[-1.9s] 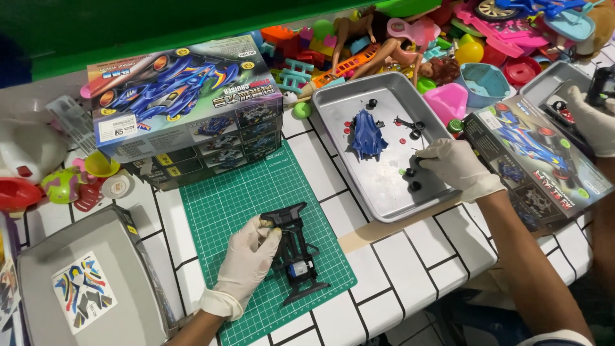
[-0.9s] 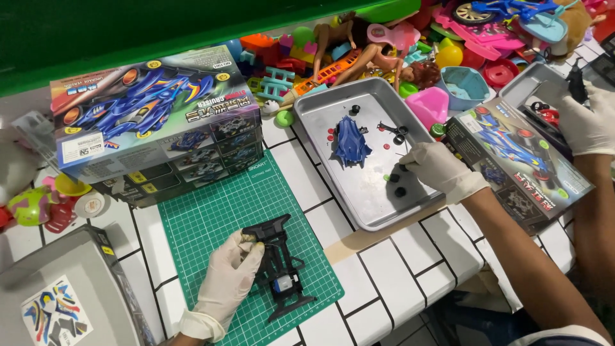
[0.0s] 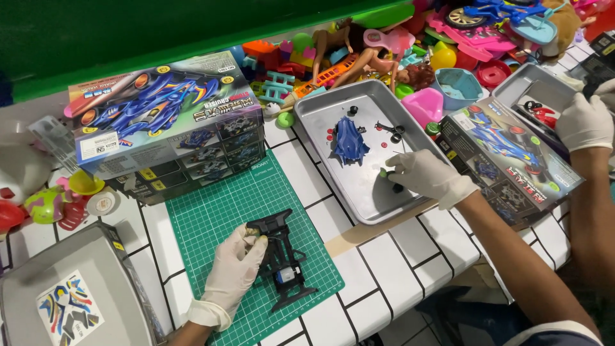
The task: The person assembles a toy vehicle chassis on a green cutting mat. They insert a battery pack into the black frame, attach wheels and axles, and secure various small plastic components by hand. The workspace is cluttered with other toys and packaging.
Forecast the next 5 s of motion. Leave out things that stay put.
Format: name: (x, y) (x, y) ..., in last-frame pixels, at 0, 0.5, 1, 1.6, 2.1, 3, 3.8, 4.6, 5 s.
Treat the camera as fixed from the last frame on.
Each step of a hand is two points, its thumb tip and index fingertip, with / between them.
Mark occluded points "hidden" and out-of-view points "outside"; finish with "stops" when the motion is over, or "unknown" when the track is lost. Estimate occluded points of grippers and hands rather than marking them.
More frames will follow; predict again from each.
black toy wheel: (391, 174) (391, 174) (391, 174) (391, 174) (386, 165) stops
right hand: (392, 178)/(389, 164) (398, 175)/(393, 173) (404, 134)/(401, 145) (395, 165)/(390, 165) (396, 172)/(390, 165) (392, 162)/(388, 164) (389, 161)/(380, 160) (396, 160)/(373, 117) (358, 140)/(359, 142)

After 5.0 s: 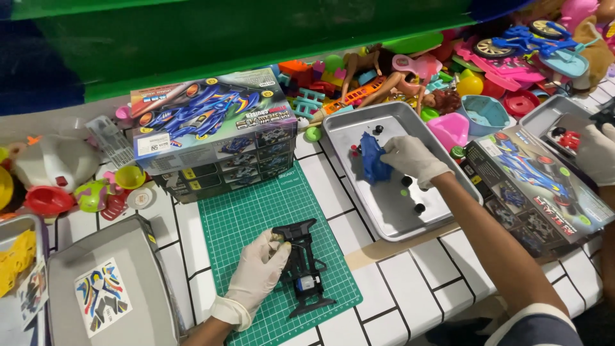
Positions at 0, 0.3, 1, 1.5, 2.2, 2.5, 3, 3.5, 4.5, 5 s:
black toy car chassis: (303, 267) (303, 265) (302, 264) (302, 263) (294, 266) (291, 265) (293, 265) (298, 264) (295, 254) (297, 254)
blue car body shell: (374, 159) (386, 202) stops
small flat black plastic cover: hidden (377, 163) (377, 163) (377, 163) (377, 163) (377, 163) (377, 163) (377, 163) (380, 165) (338, 190)
left hand: (290, 243)/(291, 246) (290, 242)/(290, 246) (289, 240)/(293, 242) (290, 247)/(288, 233) (284, 246)/(285, 234) (288, 245)/(288, 233) (287, 246)/(281, 232) (295, 242)/(281, 255) (280, 232)/(282, 228) (282, 237)/(285, 230)
right hand: (384, 157)/(384, 159) (388, 171)/(386, 174) (378, 139)/(371, 139) (336, 197)/(332, 169) (305, 237)/(286, 223) (296, 244)/(282, 226) (287, 247)/(292, 222) (288, 245)/(286, 222) (389, 167)/(384, 162) (336, 196)/(342, 186)

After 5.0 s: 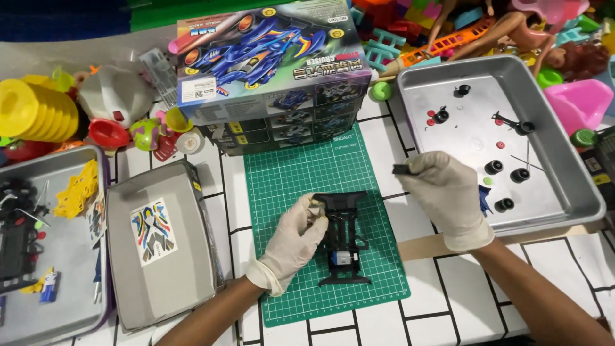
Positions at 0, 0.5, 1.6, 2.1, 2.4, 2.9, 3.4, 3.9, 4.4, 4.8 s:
black toy car chassis: (342, 238) (355, 244) (340, 237) (342, 243) (342, 247) (345, 245) (367, 264) (390, 305) (393, 319) (394, 318)
small flat black plastic cover: (403, 169) (346, 224) (350, 217) (344, 219) (342, 224) hidden hidden hidden hidden hidden
left hand: (327, 216)/(332, 209) (337, 231)/(344, 207) (329, 217)/(335, 195) (327, 227)/(336, 211) (334, 230)/(336, 217) (329, 227)/(330, 217) (357, 265)/(358, 253) (375, 319)/(372, 286) (372, 331)/(378, 295) (370, 334)/(379, 296)
right hand: (400, 179)/(410, 168) (355, 228)/(347, 225) (367, 211)/(363, 211) (355, 218)/(351, 210) (355, 221)/(350, 214) (362, 226)/(362, 214) (391, 244)/(401, 250) (404, 311)/(377, 293) (403, 325)/(377, 300) (407, 324)/(378, 299)

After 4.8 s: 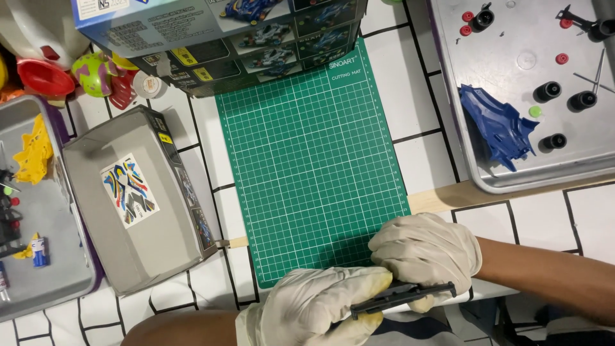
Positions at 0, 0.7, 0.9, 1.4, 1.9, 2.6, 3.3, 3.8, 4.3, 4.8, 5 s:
black toy car chassis: (401, 296) (401, 304) (399, 301) (399, 298) (387, 274) (341, 209) (322, 168) (332, 181) (336, 178) (340, 171) (339, 174)
black toy wheel: (547, 91) (547, 91) (547, 91) (547, 91) (547, 91) (547, 91) (547, 91) (569, 68) (579, 79) (590, 90) (590, 90)
left hand: (370, 317)/(383, 272) (369, 315)/(387, 281) (372, 313)/(385, 281) (371, 308)/(384, 279) (375, 295)/(372, 245) (326, 192)/(323, 173) (298, 159)/(289, 144) (311, 178)/(309, 148) (299, 163)/(304, 138) (322, 187)/(318, 146) (297, 166)/(301, 133)
right hand: (416, 306)/(382, 267) (408, 319)/(384, 275) (409, 312)/(392, 272) (410, 313)/(388, 272) (408, 280)/(391, 260) (444, 202)/(427, 217) (593, 90)/(582, 68) (559, 87)/(565, 57) (580, 68)/(596, 43) (608, 19)/(577, 4) (599, 21)/(571, 12)

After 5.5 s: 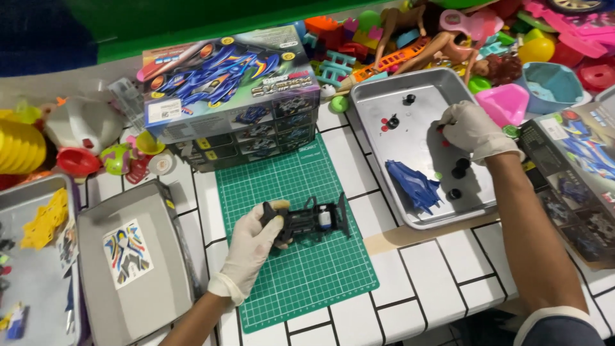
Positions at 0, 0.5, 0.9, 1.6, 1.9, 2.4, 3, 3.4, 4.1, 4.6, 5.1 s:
black toy car chassis: (306, 220) (309, 225) (306, 226) (308, 228) (309, 229) (309, 231) (308, 231) (304, 236) (304, 219) (292, 210) (296, 208)
long black plastic clip: (444, 123) (340, 191) (319, 214) (321, 209) hidden hidden hidden hidden hidden hidden hidden
left hand: (281, 219)/(289, 205) (289, 223)/(289, 208) (295, 227)/(294, 209) (295, 227)/(295, 210) (295, 227)/(295, 211) (297, 230)/(297, 215) (292, 223)/(293, 209) (304, 238)/(299, 217) (267, 214)/(274, 207) (262, 212)/(263, 202) (288, 227)/(273, 203)
right hand: (453, 129)/(440, 127) (341, 207)/(335, 185) (320, 225)/(315, 204) (308, 238)/(306, 214) (304, 237)/(303, 205) (307, 224)/(307, 198) (308, 252)/(308, 213) (307, 244)/(309, 214) (370, 206)/(360, 170) (339, 210)/(341, 173) (343, 203)/(346, 171)

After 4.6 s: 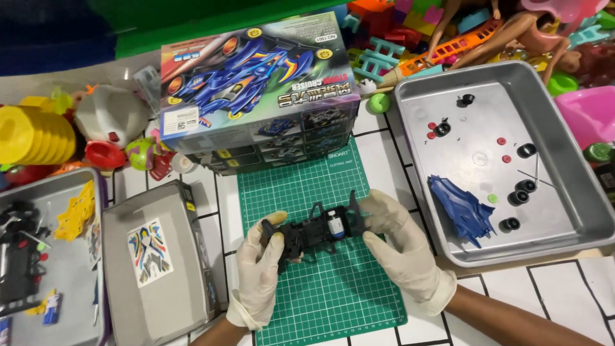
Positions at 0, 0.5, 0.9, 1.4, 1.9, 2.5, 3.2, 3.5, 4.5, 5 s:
black toy car chassis: (313, 231) (318, 228) (306, 232) (302, 238) (301, 235) (304, 236) (314, 241) (310, 233) stops
black toy wheel: (526, 186) (526, 186) (526, 186) (526, 186) (526, 186) (555, 157) hidden hidden (360, 237) (361, 236)
thin metal axle: (536, 168) (536, 168) hidden hidden hidden hidden hidden (536, 127) (350, 255) (351, 253)
left hand: (279, 234)/(282, 218) (307, 250)/(293, 221) (303, 253)/(281, 211) (284, 245)/(279, 211) (277, 238)/(288, 229) (286, 235)/(295, 242) (291, 237)/(281, 215) (295, 247)/(278, 218) (349, 272)/(350, 257) (346, 266)/(347, 259)
right hand: (366, 238)/(372, 195) (371, 231)/(378, 195) (474, 177)/(461, 181) (544, 165)/(537, 158) (545, 167)/(532, 159) (562, 170)/(540, 166) (543, 167)/(535, 161) (534, 146)/(535, 149) (364, 252)/(358, 238) (368, 250)/(357, 233)

